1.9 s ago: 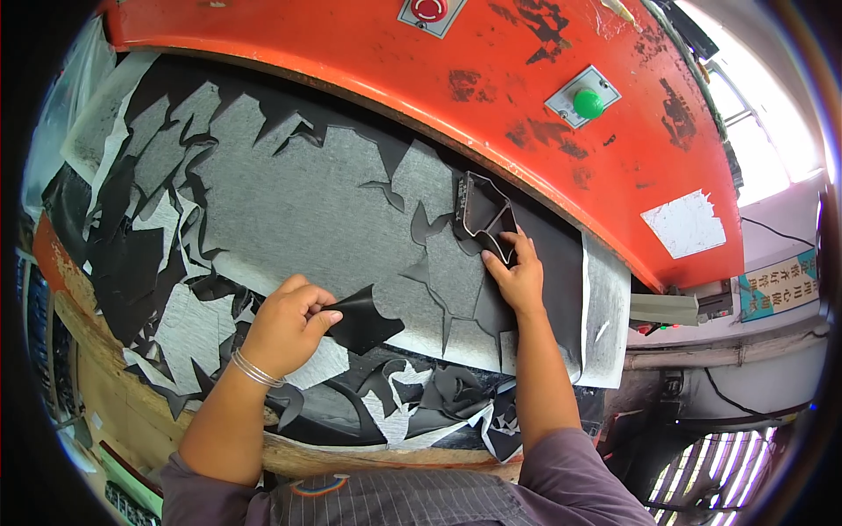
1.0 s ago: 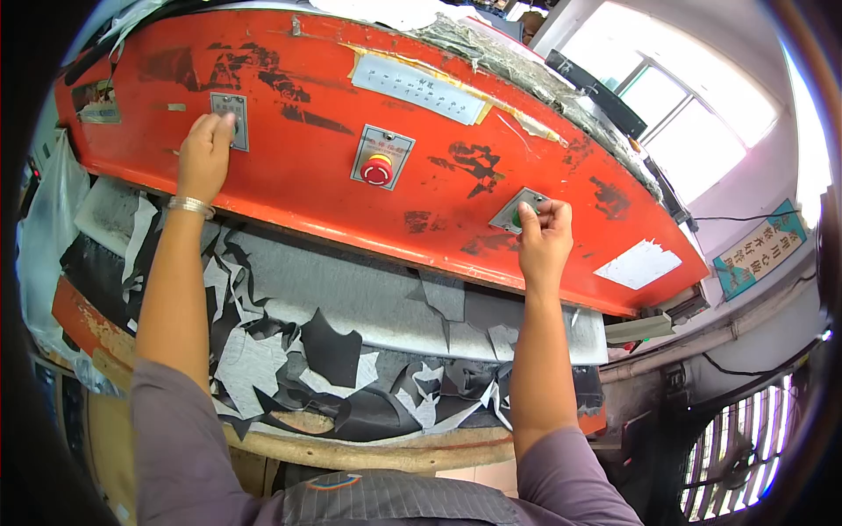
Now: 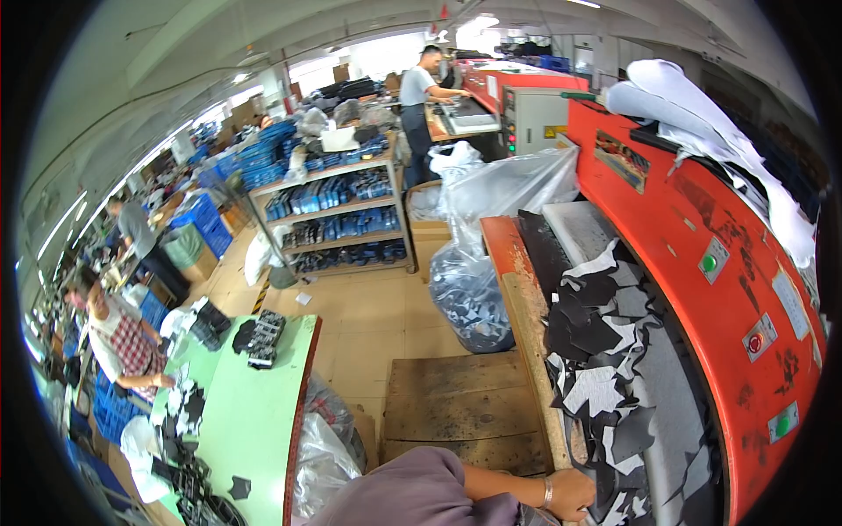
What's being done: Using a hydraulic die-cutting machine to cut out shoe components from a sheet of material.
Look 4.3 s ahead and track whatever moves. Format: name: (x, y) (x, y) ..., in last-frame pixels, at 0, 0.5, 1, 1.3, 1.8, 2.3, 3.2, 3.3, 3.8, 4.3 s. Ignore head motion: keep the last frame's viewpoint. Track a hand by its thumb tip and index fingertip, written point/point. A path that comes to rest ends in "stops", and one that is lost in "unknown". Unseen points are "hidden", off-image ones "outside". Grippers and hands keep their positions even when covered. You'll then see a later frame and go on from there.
stack of grey and black cut shoe pieces: hidden hidden hidden (580, 475) (450, 438) (427, 378) (559, 285) (557, 274) (514, 248) (527, 276)
black cut shoe piece with grey backing: (631, 434) (631, 434) (631, 434) (631, 434) (631, 434) (631, 434) (578, 429) (581, 423) (551, 394) hidden
sliding press table with cutting board: (625, 408) (600, 409) (607, 401) (597, 380) stops
left hand: (577, 518)/(574, 506) outside/(531, 522) outside (556, 513)/(572, 484) (444, 434)/(456, 430) (424, 372)/(431, 369) (558, 280)/(549, 270) (556, 271)/(548, 265) (516, 241)/(522, 241) (526, 272)/(525, 260)

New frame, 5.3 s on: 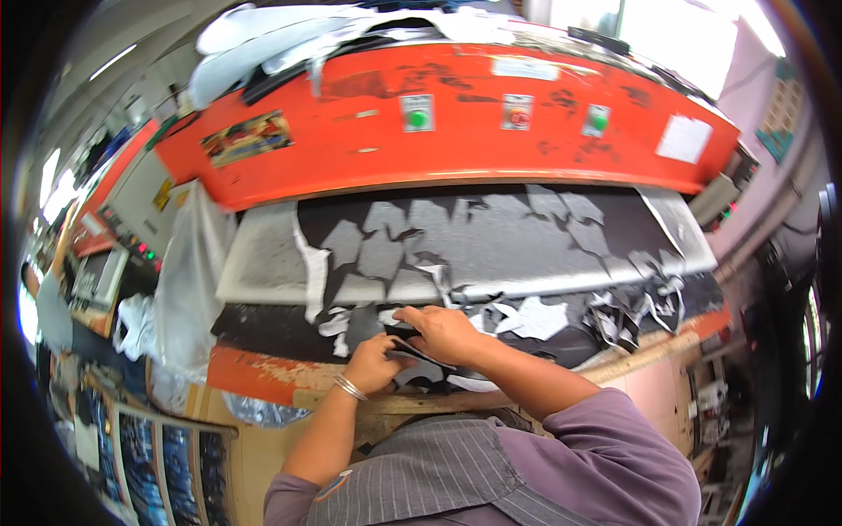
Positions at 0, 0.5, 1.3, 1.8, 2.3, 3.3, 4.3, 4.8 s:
stack of grey and black cut shoe pieces: (410, 358) (254, 322) (400, 348) (339, 342) (373, 339) (295, 410) (430, 379) (379, 485)
left hand: (411, 364)/(408, 350) (250, 328)/(246, 320) (401, 346)/(396, 335) (323, 348)/(320, 338) (366, 340)/(362, 331) (280, 428)/(271, 395) (417, 407)/(398, 390) (389, 517)/(386, 510)
right hand: (416, 345)/(406, 318) (486, 386)/(484, 378) (569, 302)/(575, 293) (466, 355)/(473, 341) (482, 360)/(488, 323) (456, 334)/(440, 327) (465, 392)/(472, 394) (452, 398)/(434, 389)

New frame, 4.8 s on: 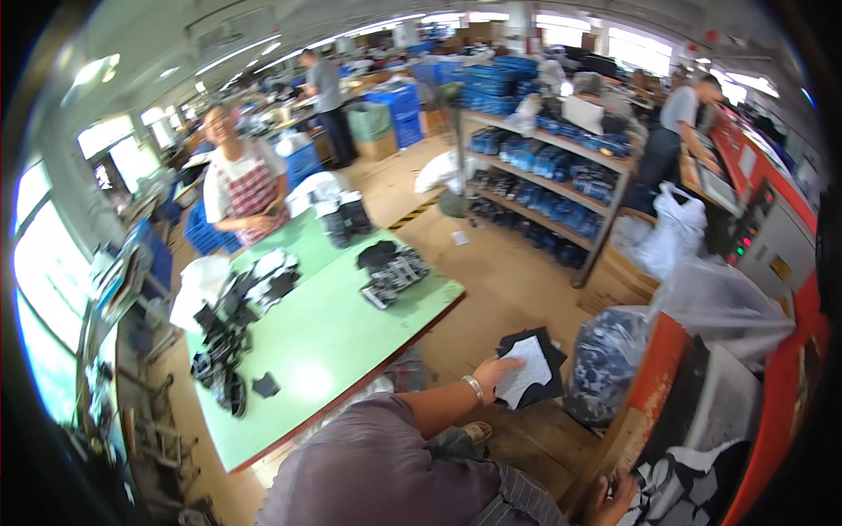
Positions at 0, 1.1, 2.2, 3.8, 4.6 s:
stack of grey and black cut shoe pieces: (529, 368) (289, 282) stops
left hand: (517, 363)/(517, 363) (395, 414)/(409, 410) (298, 415)/(316, 406) unknown
right hand: (601, 478)/(616, 467) (570, 468)/(591, 455) (594, 486)/(613, 472) unknown

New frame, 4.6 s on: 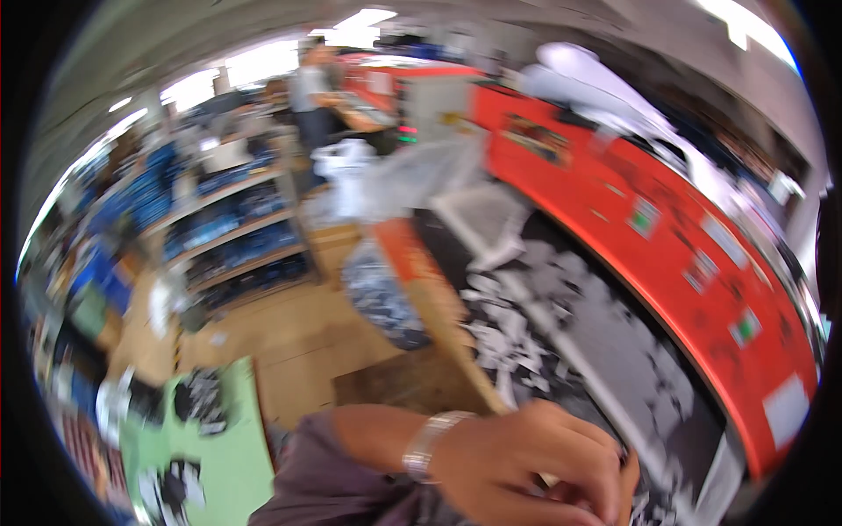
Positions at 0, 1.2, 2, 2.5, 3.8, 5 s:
metal cutting die: hidden (673, 418) (692, 396) (689, 395) (686, 396) hidden
left hand: outside/(599, 520) (675, 407)/(682, 410) (662, 404)/(670, 389) (661, 403)/(671, 390) (661, 413)/(668, 398) (619, 200)/(608, 208)
right hand: (610, 457)/(622, 447) (671, 413)/(665, 406) (671, 423)/(687, 409) (677, 423)/(683, 411) (658, 431)/(694, 417) (723, 334)/(729, 337)

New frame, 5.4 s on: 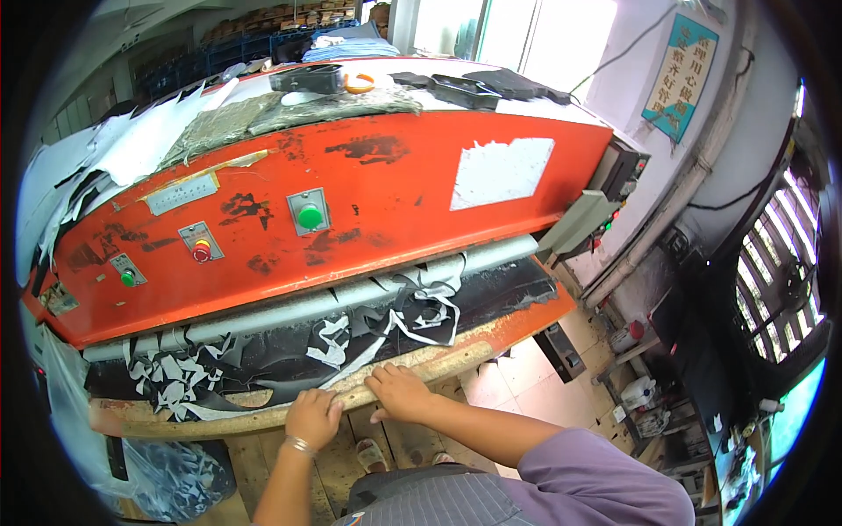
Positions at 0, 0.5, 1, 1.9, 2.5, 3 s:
metal cutting die: hidden (370, 246) (372, 273) (388, 315) (376, 246) (376, 232)
black cut shoe piece with grey backing: hidden hidden hidden (399, 354) (388, 387) (388, 387)
sliding press table with cutting board: (316, 335) (326, 311) (326, 354) stops
left hand: (336, 402)/(330, 400) (341, 390)/(334, 389) (343, 268)/(344, 268) (384, 340)/(380, 335) (362, 278)/(347, 253) (365, 271)/(348, 245)
right hand: (374, 408)/(373, 381) (381, 378)/(379, 363) (361, 270)/(356, 269) (403, 297)/(406, 296) (386, 266)/(403, 238) (389, 260)/(407, 233)

